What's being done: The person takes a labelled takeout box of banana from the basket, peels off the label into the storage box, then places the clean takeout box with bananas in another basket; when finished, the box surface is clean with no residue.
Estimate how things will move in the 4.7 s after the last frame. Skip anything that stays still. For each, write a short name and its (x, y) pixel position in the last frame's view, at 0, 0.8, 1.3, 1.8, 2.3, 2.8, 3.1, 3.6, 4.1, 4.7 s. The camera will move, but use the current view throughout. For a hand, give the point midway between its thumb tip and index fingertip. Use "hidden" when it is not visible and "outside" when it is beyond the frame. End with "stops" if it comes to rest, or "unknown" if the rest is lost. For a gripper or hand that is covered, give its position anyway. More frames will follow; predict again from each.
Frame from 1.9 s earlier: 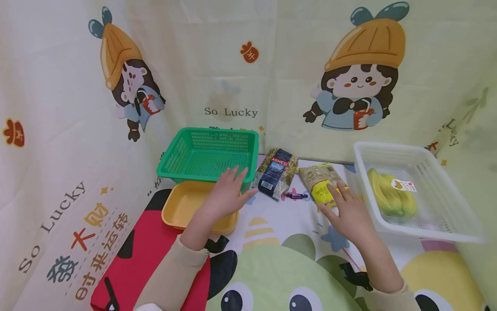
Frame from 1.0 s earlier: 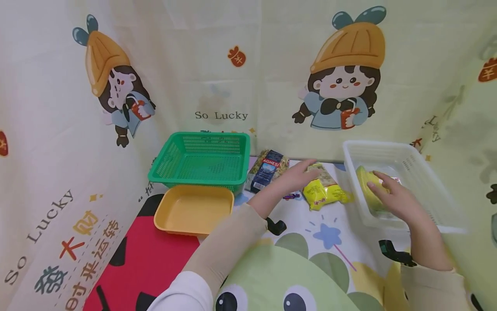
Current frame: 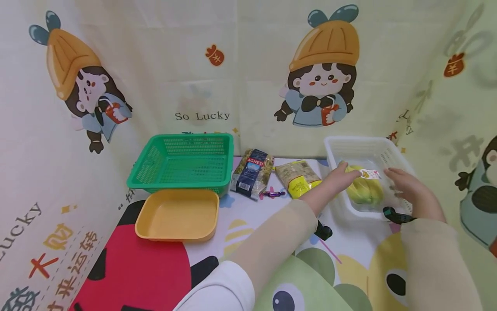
clear plastic takeout box of bananas: (366, 186) (367, 184) (371, 169) (363, 160) (343, 160) (321, 162) (309, 168) (290, 188) (279, 198) (276, 198)
white banana label sticker: (370, 174) (373, 174) (379, 158) (372, 149) (351, 147) (330, 150) (314, 157) (293, 176) (285, 188) (282, 189)
left hand: (358, 166) (365, 171) (364, 160) (346, 156) (328, 152) (304, 155) (287, 160) (265, 171) (256, 178) (246, 172)
right hand: (393, 170) (393, 172) (403, 156) (398, 148) (375, 149) (355, 153) (345, 152) (327, 152) (311, 160) (307, 166)

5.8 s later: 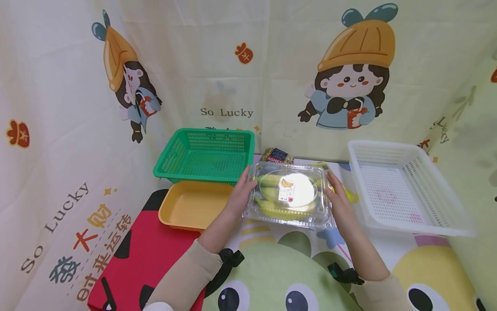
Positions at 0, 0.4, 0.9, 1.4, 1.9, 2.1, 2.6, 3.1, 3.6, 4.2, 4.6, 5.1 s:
clear plastic takeout box of bananas: (287, 195) (289, 206) (287, 217) (285, 219) stops
white banana label sticker: (287, 190) (287, 201) (285, 212) (284, 214) (284, 214) (284, 214) (284, 214) (282, 215) (282, 212) (282, 209) (283, 208) (290, 203)
left hand: (252, 172) (254, 181) (254, 194) (253, 199) stops
right hand: (329, 180) (326, 188) (320, 199) (316, 204) (317, 203) (319, 198) (291, 215) (285, 224) (287, 220) (285, 214) (286, 210) (287, 203)

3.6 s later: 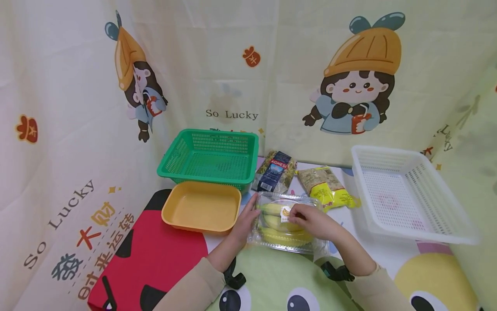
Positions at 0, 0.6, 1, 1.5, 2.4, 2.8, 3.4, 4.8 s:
white banana label sticker: (286, 215) (286, 211) (287, 210) (294, 206) (295, 202) (293, 202) (295, 204) (292, 203)
right hand: (291, 223) (289, 217) (290, 213) (292, 206) (291, 205) (291, 202) stops

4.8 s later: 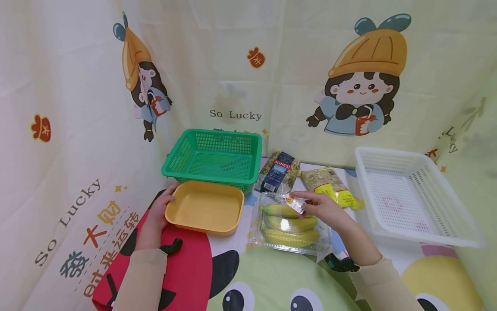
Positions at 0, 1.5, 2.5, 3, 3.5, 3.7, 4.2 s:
white banana label sticker: (295, 204) (230, 186) (205, 205) (204, 208) stops
right hand: (296, 201) (229, 186) (203, 204) (201, 207) stops

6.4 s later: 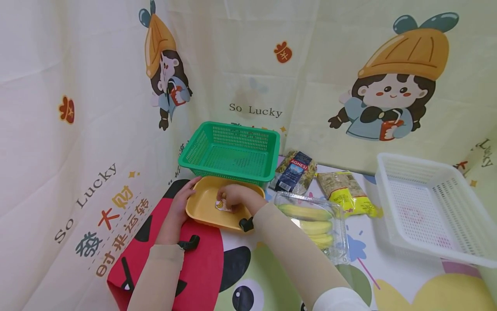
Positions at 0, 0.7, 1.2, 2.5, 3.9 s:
left hand: (195, 184) (192, 182) (202, 177) (281, 193) (275, 200)
right hand: (222, 206) (231, 204) (260, 194) (342, 203) (340, 206)

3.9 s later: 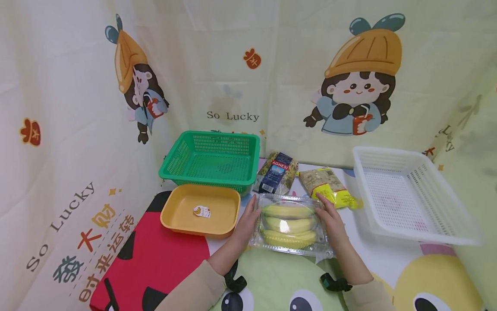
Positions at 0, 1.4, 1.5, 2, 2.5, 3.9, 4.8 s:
clear plastic takeout box of bananas: (288, 225) (281, 200) (274, 195) (254, 177) (239, 165) (219, 158) hidden
left hand: (256, 202) (244, 177) (239, 172) (221, 158) (206, 148) (187, 149) unknown
right hand: (319, 201) (317, 177) (315, 177) (290, 164) (273, 154) (243, 151) unknown

